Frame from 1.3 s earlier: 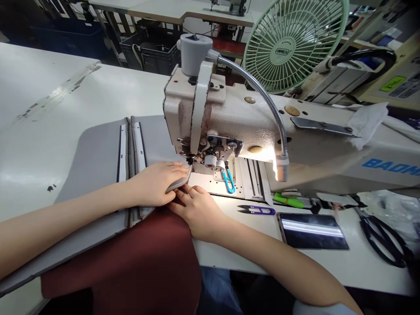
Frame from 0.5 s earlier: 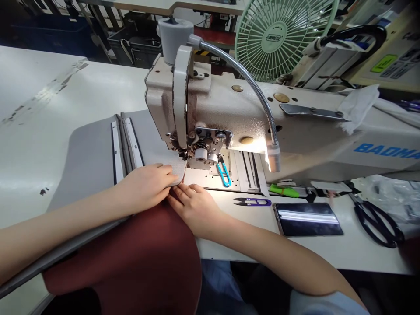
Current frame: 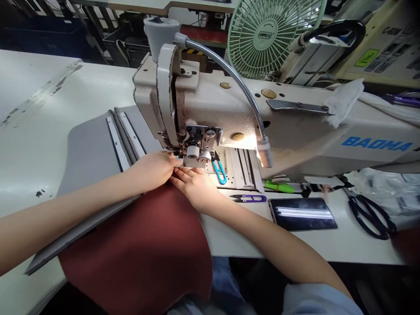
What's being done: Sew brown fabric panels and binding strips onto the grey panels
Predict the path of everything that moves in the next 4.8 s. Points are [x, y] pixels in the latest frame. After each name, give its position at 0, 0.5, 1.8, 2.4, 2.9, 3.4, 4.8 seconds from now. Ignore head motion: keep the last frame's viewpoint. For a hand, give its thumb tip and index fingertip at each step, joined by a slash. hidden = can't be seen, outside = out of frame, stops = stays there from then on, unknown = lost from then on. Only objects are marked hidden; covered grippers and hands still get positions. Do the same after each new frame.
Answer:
grey fabric panel with white strips: [108, 162] [107, 156] [102, 142] [103, 146] [105, 147] [104, 141] [100, 137]
brown fabric panel: [141, 249] [138, 244] [102, 231] [110, 217] [112, 208] [113, 203] [123, 199]
left hand: [172, 165]/[177, 169] [113, 185]/[141, 174] [174, 172]/[173, 170] [173, 170]/[175, 165] [165, 183]/[167, 182] [165, 178]/[178, 169] [169, 169]/[178, 162]
right hand: [180, 186]/[170, 177] [187, 206]/[168, 186] [163, 212]/[154, 187] [160, 208]/[151, 191] [156, 227]/[144, 213] [156, 226]/[143, 213] [165, 208]/[150, 198]

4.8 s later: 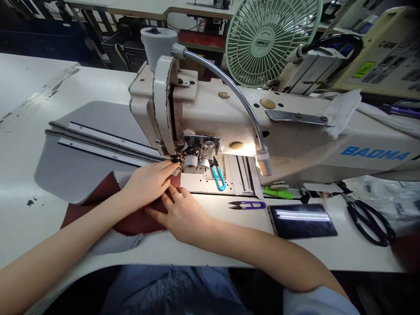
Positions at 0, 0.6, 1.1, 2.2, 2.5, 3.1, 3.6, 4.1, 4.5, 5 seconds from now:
grey fabric panel with white strips: [95, 144] [97, 147] [93, 146] [101, 140] [97, 142] [93, 126] [94, 117] [95, 114] [98, 111] [98, 109]
brown fabric panel: [118, 208] [118, 210] [120, 210] [110, 186] [168, 198] [119, 188] [118, 174] [125, 161] [126, 151] [129, 146]
left hand: [167, 176]/[176, 168] [169, 177]/[173, 172] [171, 175]/[178, 173] [166, 178]/[173, 174] [158, 197]/[168, 189] [161, 196]/[174, 188] [164, 184]/[173, 186] [168, 175]/[174, 179] [168, 170]/[174, 173] [167, 160]/[171, 165]
right hand: [162, 217]/[147, 207] [161, 216]/[148, 207] [162, 215]/[146, 205] [166, 198]/[158, 193] [158, 246]/[147, 222] [155, 228]/[154, 209] [159, 219]/[159, 198] [159, 207]/[162, 186] [159, 199]/[163, 178] [162, 194]/[163, 173]

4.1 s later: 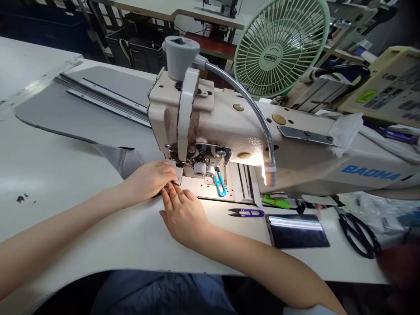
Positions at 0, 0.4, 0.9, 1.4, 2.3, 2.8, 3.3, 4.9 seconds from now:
grey fabric panel with white strips: [102, 112] [105, 108] [104, 106] [105, 104] [99, 126] [39, 192] [82, 200] [89, 178]
brown fabric panel: [128, 161] [129, 151] [133, 146] [131, 147] [41, 166] hidden hidden hidden
left hand: [170, 178]/[175, 183] [170, 172]/[175, 176] [170, 163]/[173, 168] [173, 164]/[173, 169] [73, 198]/[87, 181] unknown
right hand: [159, 210]/[163, 188] [160, 202]/[164, 180] [162, 197]/[165, 176] [162, 196]/[165, 175] [164, 202]/[153, 192] [143, 189]/[144, 189] [163, 195]/[161, 191] [248, 194]/[245, 197]

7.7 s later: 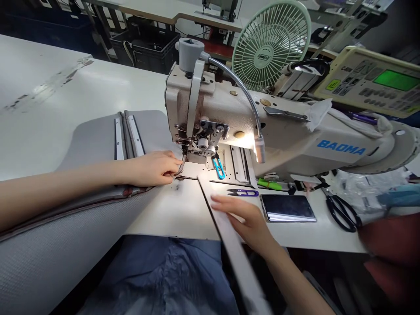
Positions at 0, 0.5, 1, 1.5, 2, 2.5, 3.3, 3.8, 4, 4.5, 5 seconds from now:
grey fabric panel with white strips: [112, 157] [119, 152] [124, 151] [121, 153] [117, 156] [118, 151] [119, 142] [115, 150] [114, 150] [113, 148] [112, 144]
brown fabric panel: hidden hidden hidden hidden hidden hidden hidden hidden hidden [78, 241] [95, 233]
white binding strip with black edge: [233, 245] [170, 237] [171, 235] [172, 237] [170, 234] [169, 233] [168, 232] [165, 225] [168, 216] [172, 204] [172, 202]
left hand: [174, 176]/[164, 179] [175, 174]/[164, 176] [176, 175]/[169, 181] [175, 176]/[167, 182] [178, 175]/[174, 179] unknown
right hand: [223, 213]/[212, 210] [175, 193]/[172, 186] [177, 191]/[173, 185] [177, 191]/[173, 185] [179, 186]/[175, 181] [180, 186]/[174, 180] [155, 201]/[151, 186] [176, 195]/[173, 182] [179, 190]/[174, 176] [177, 190]/[177, 178] [171, 199]/[175, 182]

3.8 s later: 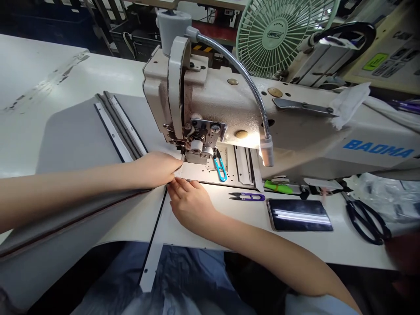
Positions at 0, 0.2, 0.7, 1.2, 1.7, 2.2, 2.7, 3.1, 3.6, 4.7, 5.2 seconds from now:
grey fabric panel with white strips: [102, 153] [100, 153] [98, 151] [97, 147] [105, 140] [103, 133] [107, 126] [110, 119] [109, 115] [112, 97] [113, 94]
brown fabric panel: hidden hidden [56, 257] [78, 246] [81, 210] [84, 195] [93, 183] [101, 171] [114, 167] [131, 138] [135, 137]
white binding strip with black edge: [159, 232] [162, 223] [168, 209] [167, 207] [167, 207] [169, 201] [173, 190] hidden hidden hidden hidden
left hand: [173, 172]/[173, 173] [175, 168]/[173, 171] [179, 169]/[181, 165] [177, 171]/[179, 171] [168, 185]/[177, 171] [172, 180]/[180, 165] [173, 169]/[178, 169] [178, 163]/[175, 169] [171, 172]/[178, 173] [172, 158]/[180, 158] [174, 159]/[177, 163]
right hand: [172, 199]/[169, 185] [175, 193]/[170, 179] [173, 194]/[174, 181] [166, 204]/[171, 185] [170, 202]/[171, 194] [174, 196]/[174, 192] [177, 188]/[175, 187] [179, 182]/[177, 182] [183, 181]/[178, 180] [187, 171]/[181, 163] [186, 170]/[180, 167]

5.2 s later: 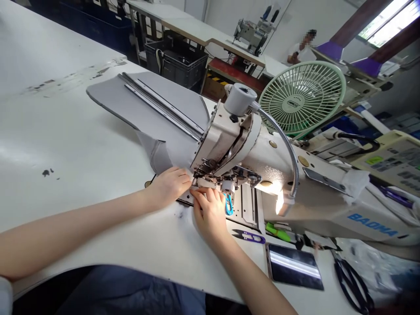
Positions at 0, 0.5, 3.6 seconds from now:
brown fabric panel: [156, 153] [151, 146] hidden
left hand: [187, 183]/[187, 186] [185, 168]/[187, 162] unknown
right hand: [197, 197]/[190, 192] [198, 196]/[191, 193] outside

